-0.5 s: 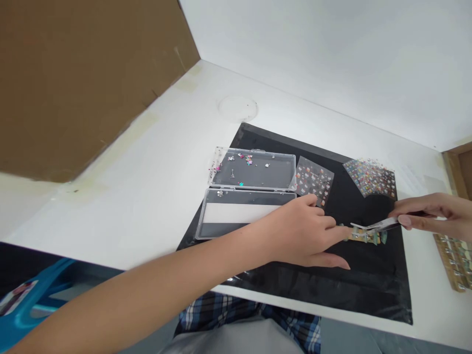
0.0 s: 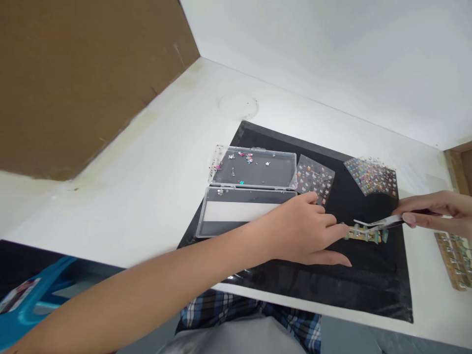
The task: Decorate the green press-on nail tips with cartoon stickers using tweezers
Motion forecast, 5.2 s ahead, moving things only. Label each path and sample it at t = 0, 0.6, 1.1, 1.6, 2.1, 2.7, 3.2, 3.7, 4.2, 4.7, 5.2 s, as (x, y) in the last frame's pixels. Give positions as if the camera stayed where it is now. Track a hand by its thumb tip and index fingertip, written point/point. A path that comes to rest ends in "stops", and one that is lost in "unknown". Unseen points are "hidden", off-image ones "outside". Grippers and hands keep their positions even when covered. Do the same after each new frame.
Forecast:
metal tweezers: hidden (424, 244) (419, 263) (419, 255) (405, 239) (398, 231) (392, 223) (389, 224) stops
left hand: (356, 266)/(338, 230) (356, 265)/(344, 229) (354, 257)/(343, 228) (348, 251)/(346, 225) (353, 239)/(343, 215) (339, 255)/(331, 214) (337, 252)/(330, 214) stops

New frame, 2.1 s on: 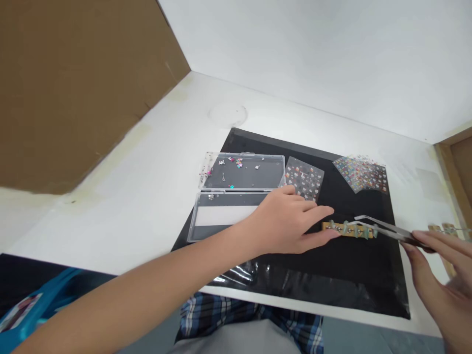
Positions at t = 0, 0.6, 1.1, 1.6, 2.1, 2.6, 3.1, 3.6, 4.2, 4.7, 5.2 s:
metal tweezers: (395, 232) (411, 217) (405, 212) (397, 214) (392, 214) (390, 213) (389, 212) stops
left hand: (339, 235)/(330, 212) (329, 252)/(321, 212) (328, 250)/(321, 213) (328, 247)/(320, 212) (329, 247)/(320, 213) (328, 246)/(319, 213) (329, 246)/(320, 213) (327, 247)/(320, 213) (328, 246)/(319, 213) (328, 246)/(320, 212) (328, 242)/(320, 214)
right hand: (406, 242)/(407, 235) (392, 217)/(391, 216) (382, 211)/(377, 217) (378, 212)/(375, 216) stops

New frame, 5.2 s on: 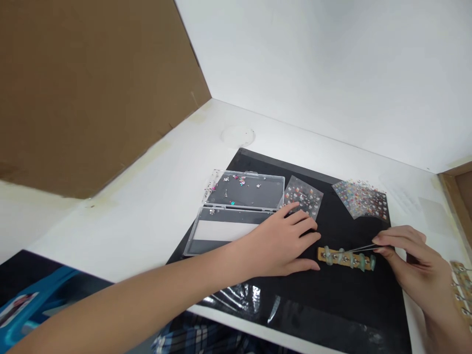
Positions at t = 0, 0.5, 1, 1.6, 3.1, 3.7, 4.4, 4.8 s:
metal tweezers: (374, 247) (377, 238) (408, 217) (431, 240) stops
cartoon sticker sheet: (303, 198) (303, 198) (303, 198) (327, 219) (318, 217) (320, 216) (327, 216) (327, 217)
left hand: (323, 270)/(317, 238) (310, 247)/(320, 236) (310, 230)/(311, 195) (331, 240)/(322, 191) (329, 241)/(332, 230) (323, 231)/(325, 236) (324, 235)/(318, 239) (324, 236)/(319, 242)
right hand: (375, 242)/(372, 245) (385, 238)/(384, 236) (400, 224)/(394, 216) (393, 224)/(391, 199) (340, 231)/(331, 231) (338, 233)/(326, 235) (336, 236)/(329, 240) (338, 236)/(330, 239)

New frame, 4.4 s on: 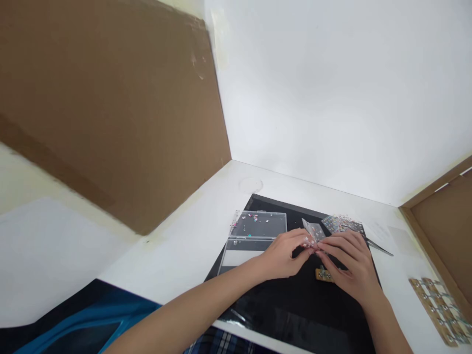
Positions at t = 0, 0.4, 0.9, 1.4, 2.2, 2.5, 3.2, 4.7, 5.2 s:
cartoon sticker sheet: (314, 235) (314, 235) (313, 238) (314, 230) (316, 230) (314, 229) (324, 244) (319, 252) (319, 249)
left hand: (314, 248)/(311, 254) (313, 247)/(311, 254) (319, 249)/(322, 248) (317, 246)/(319, 243) (316, 248)/(320, 249) (316, 243)/(319, 244) (316, 250)/(312, 205) (318, 256)/(319, 251) (312, 249)/(319, 248)
right hand: (322, 248)/(315, 248) (322, 247)/(316, 247) (328, 244)/(319, 243) (322, 243)/(319, 241) (325, 242)/(319, 244) (322, 242)/(322, 232) (323, 250)/(320, 233) (321, 249)/(320, 254) (320, 249)/(319, 252)

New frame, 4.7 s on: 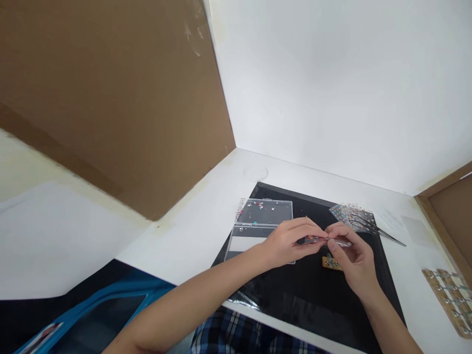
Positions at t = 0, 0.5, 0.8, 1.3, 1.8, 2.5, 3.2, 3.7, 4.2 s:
cartoon sticker sheet: (327, 241) (327, 238) (328, 245) (329, 249) (326, 227) (310, 219) (310, 215) stops
left hand: (326, 245)/(327, 240) (320, 238)/(327, 237) (319, 236)/(327, 237) (317, 242)/(328, 243) (322, 233)/(326, 230) (324, 231)/(325, 221) (325, 233)/(324, 230) (331, 260)/(335, 257) (334, 264)/(343, 262)
right hand: (329, 238)/(328, 242) (328, 237)/(326, 241) (331, 236)/(327, 242) (329, 235)/(327, 247) (342, 226)/(336, 229) (333, 230)/(332, 225) (329, 233)/(327, 219) (383, 225)/(379, 218) (372, 231)/(369, 219)

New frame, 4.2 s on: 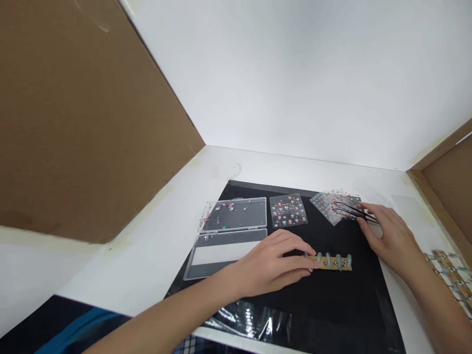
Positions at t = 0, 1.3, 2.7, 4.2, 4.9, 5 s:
metal tweezers: (364, 214) (369, 204) (304, 224) (302, 227) stops
small pink cartoon sticker: hidden (319, 229) (290, 251) stops
left hand: (309, 270)/(318, 267) (318, 223)/(320, 230) (276, 271)/(282, 263) (290, 258)/(291, 250) (289, 250)/(290, 257) (288, 249)/(289, 259)
right hand: (359, 219)/(357, 205) (371, 217)/(367, 216) (340, 230)/(316, 226) (331, 229)/(315, 227) stops

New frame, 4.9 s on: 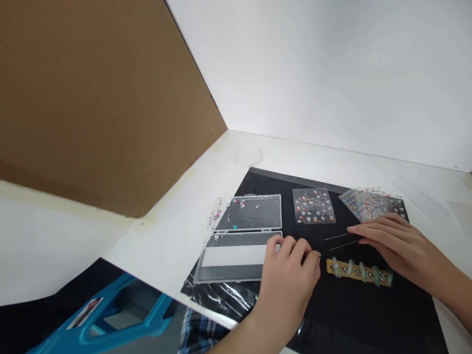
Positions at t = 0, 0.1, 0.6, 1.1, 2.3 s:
right hand: (367, 237)/(349, 230) (369, 236)/(352, 229) (376, 239)/(360, 228) (372, 238)/(358, 227) (372, 243)/(359, 229)

